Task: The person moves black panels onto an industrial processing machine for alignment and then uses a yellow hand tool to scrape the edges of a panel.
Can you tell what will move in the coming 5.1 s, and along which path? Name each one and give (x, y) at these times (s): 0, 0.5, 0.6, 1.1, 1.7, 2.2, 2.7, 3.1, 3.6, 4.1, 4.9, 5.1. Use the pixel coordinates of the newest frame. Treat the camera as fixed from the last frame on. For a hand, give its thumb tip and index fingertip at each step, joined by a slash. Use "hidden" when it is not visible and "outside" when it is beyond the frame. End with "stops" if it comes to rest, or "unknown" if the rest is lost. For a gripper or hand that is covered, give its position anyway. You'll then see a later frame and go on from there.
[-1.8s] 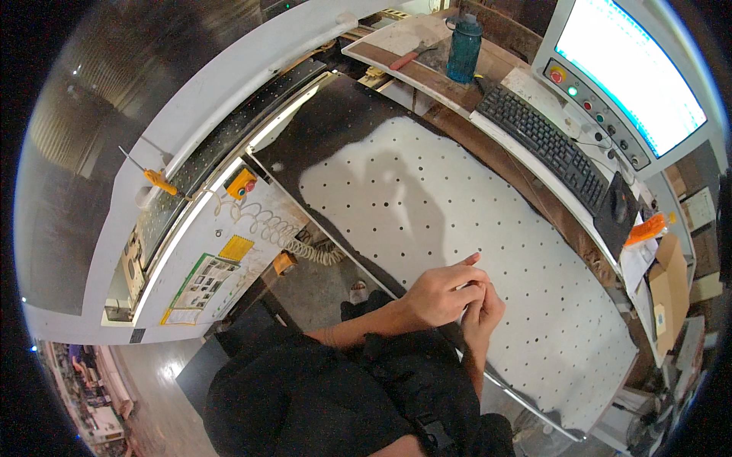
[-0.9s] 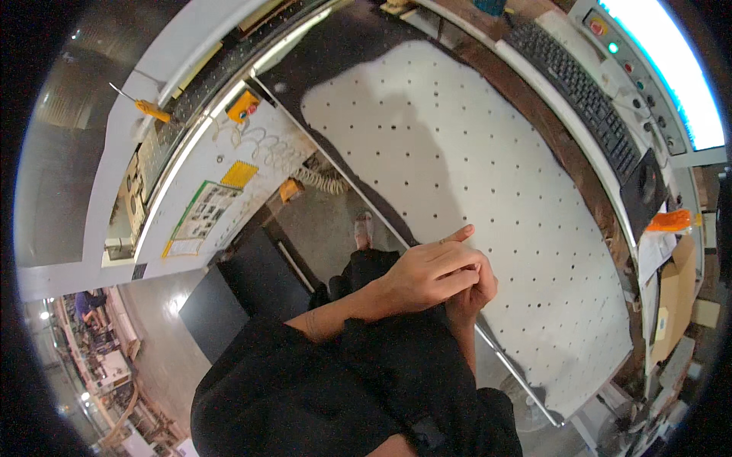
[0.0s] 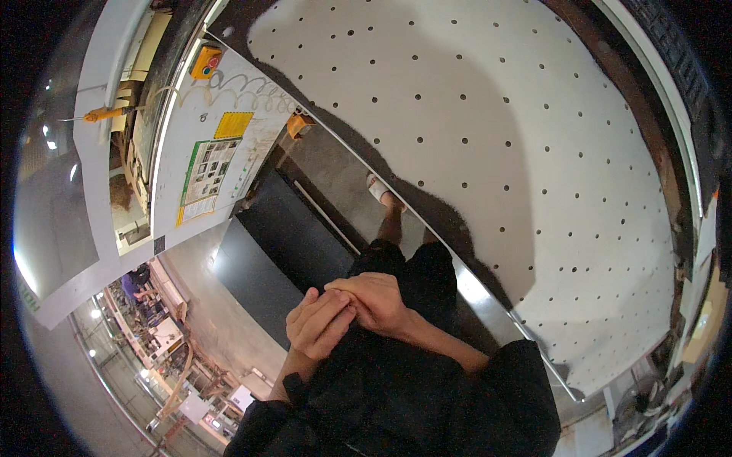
left hand: (347, 308)/(352, 307) (345, 319)/(357, 320) (346, 318)/(358, 321) (388, 313)/(385, 326) (268, 270)/(270, 278) (224, 231)/(232, 246) (294, 242)/(298, 262) (297, 237)/(292, 255) (222, 177)/(230, 193) (315, 248)/(323, 247) (338, 319)/(348, 326) (301, 314)/(311, 323)
right hand: (341, 299)/(334, 285) (345, 310)/(341, 297) (349, 310)/(348, 298) (385, 311)/(389, 304) (271, 269)/(273, 260) (237, 227)/(237, 217) (307, 260)/(305, 247) (299, 238)/(297, 230) (240, 182)/(231, 170) (316, 220)/(311, 206) (352, 297)/(347, 284) (319, 289)/(315, 281)

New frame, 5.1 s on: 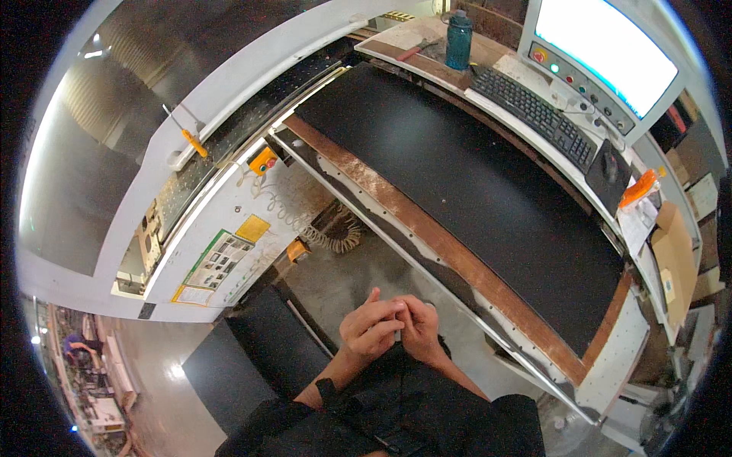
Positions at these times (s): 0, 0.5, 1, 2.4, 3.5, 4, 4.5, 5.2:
long black panel: (480, 183) (480, 183) (480, 183) (480, 183) (435, 152) (419, 151) (382, 164) (394, 204)
worn brown wooden board: (440, 240) (440, 240) (440, 240) (440, 240) (404, 213) (509, 195) stops
left hand: (393, 309)/(398, 317) (319, 305)/(316, 276) (329, 322)/(340, 280) (653, 384)/(649, 395) (396, 214)/(377, 196) (376, 191)/(363, 175) (315, 158)/(306, 163) (314, 184)/(319, 191)
right hand: (394, 305)/(389, 303) (344, 306)/(343, 306) (361, 319)/(358, 321) (592, 343)/(597, 355) (558, 312)/(571, 317) (531, 315)/(552, 316) (493, 345)/(482, 354) (499, 405)/(486, 412)

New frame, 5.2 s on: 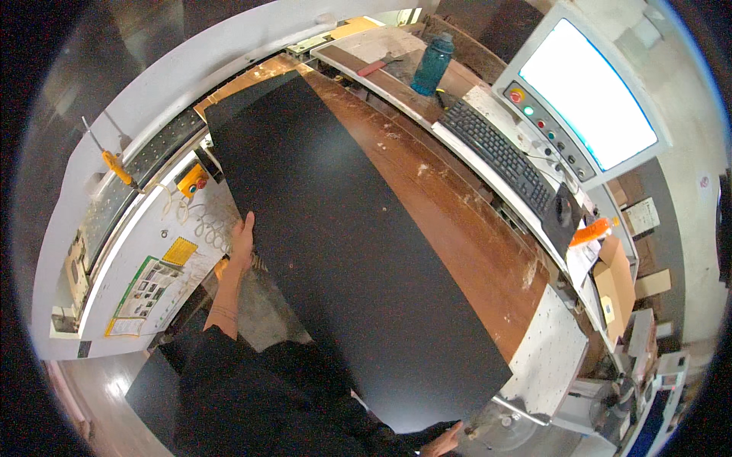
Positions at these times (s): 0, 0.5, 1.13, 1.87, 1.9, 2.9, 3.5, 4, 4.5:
long black panel: (343, 246) (424, 378) (489, 432) (520, 404) (522, 399) (558, 339) stops
worn brown wooden board: (440, 211) (440, 211) (440, 211) (440, 211) (440, 211) (393, 194) (395, 238) stops
left hand: (249, 214)/(254, 220) (324, 317)/(323, 319) (445, 384)/(436, 386) (431, 367)/(424, 372) (430, 365)/(424, 369) (342, 252)/(303, 224) (321, 265)/(305, 248) (269, 418)/(264, 418) (256, 424)/(254, 427)
right hand: (458, 423)/(445, 429) outside outside outside outside (499, 347)/(502, 354) (383, 263)/(389, 247) (265, 311)/(255, 301) (199, 349)/(194, 343)

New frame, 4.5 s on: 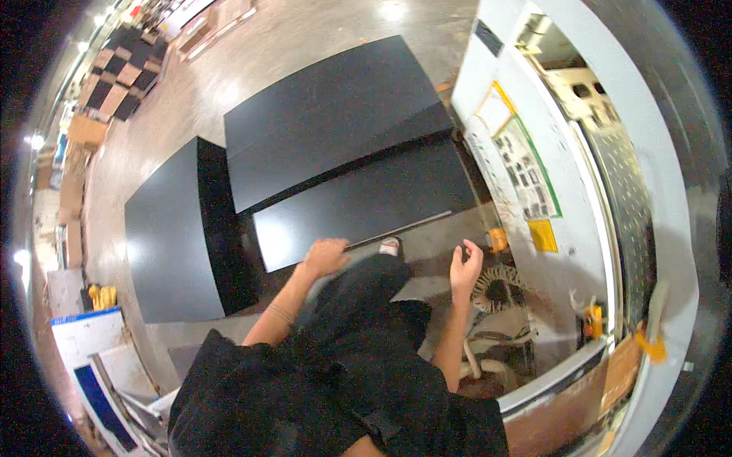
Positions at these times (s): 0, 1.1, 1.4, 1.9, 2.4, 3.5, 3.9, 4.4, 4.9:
long black panel: (360, 206) (360, 206) (335, 223) (338, 233) (330, 240) (360, 267) (432, 304) (514, 287) (504, 334)
left hand: (350, 257)/(346, 244) (262, 265)/(259, 271) (273, 254)/(260, 264) (280, 267)/(270, 277) (257, 262)/(257, 276) (161, 167)/(158, 175) (187, 166)/(192, 166) (248, 221)/(258, 225) (309, 347)/(311, 337)
right hand: (458, 249)/(467, 243) (407, 235)/(412, 238) (403, 219)/(407, 232) (417, 222)/(420, 232) (408, 213)/(411, 218) (337, 355)/(350, 349) (428, 401)/(429, 397) (544, 388)/(546, 374) (382, 339)/(391, 330)

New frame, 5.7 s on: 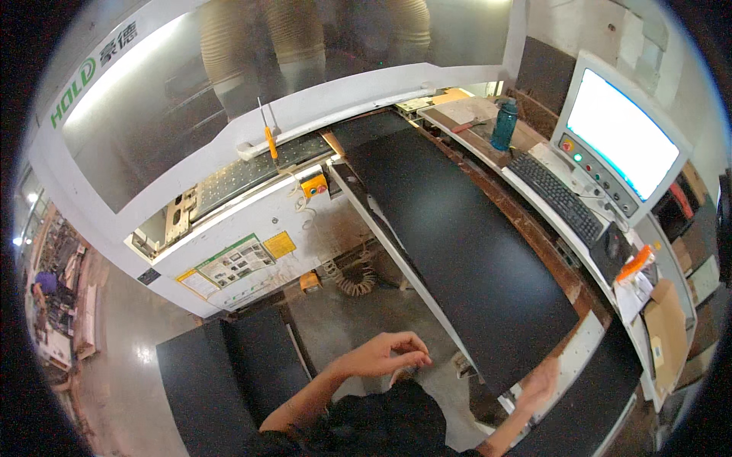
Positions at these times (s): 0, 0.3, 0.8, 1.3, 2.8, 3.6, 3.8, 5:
long black panel: (457, 234) (474, 220) (459, 194) (451, 185) (445, 204) (474, 232) (447, 201) (447, 201)
left hand: (420, 357)/(424, 356) (410, 281)/(414, 281) (385, 193)/(367, 185) (382, 192)/(362, 178) (361, 176)/(351, 165) (346, 165)/(343, 169) (356, 178)/(352, 181) (327, 291)/(334, 283)
right hand: (548, 374)/(559, 361) (539, 352)/(559, 340) (516, 370)/(545, 362) (522, 381)/(549, 376) (518, 368)/(544, 374) (509, 348)/(530, 362) (472, 349)/(492, 358) (379, 342)/(360, 351)

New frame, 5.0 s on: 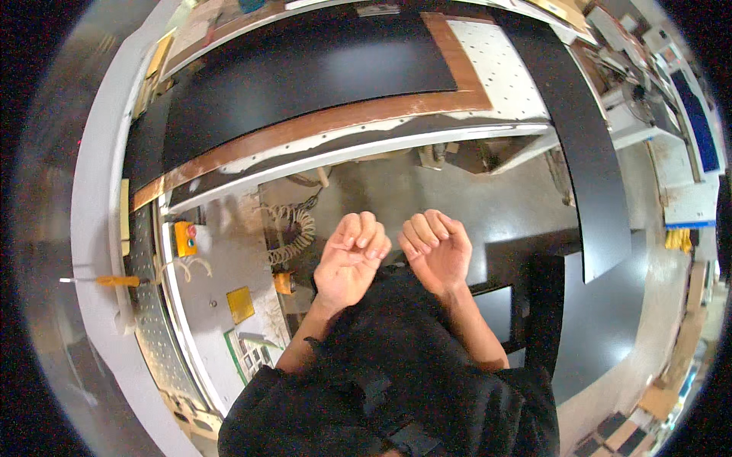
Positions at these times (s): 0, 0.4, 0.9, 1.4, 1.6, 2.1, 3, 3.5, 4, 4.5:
left hand: (360, 256)/(348, 244) (364, 288)/(349, 271) (340, 329)/(321, 302) (336, 337)/(306, 313) (336, 339)/(305, 317) (333, 336)/(305, 310) (320, 329)/(293, 301) (310, 317)/(290, 299) (297, 322)/(285, 309) (301, 332)/(286, 316)
right hand: (446, 212)/(448, 239) (419, 270)/(423, 284) (365, 320)/(387, 323) (349, 328)/(373, 332) (349, 328)/(373, 333) (347, 326)/(373, 330) (348, 320)/(368, 320) (395, 271)/(395, 291) (385, 290)/(387, 301) (384, 296)/(387, 306)

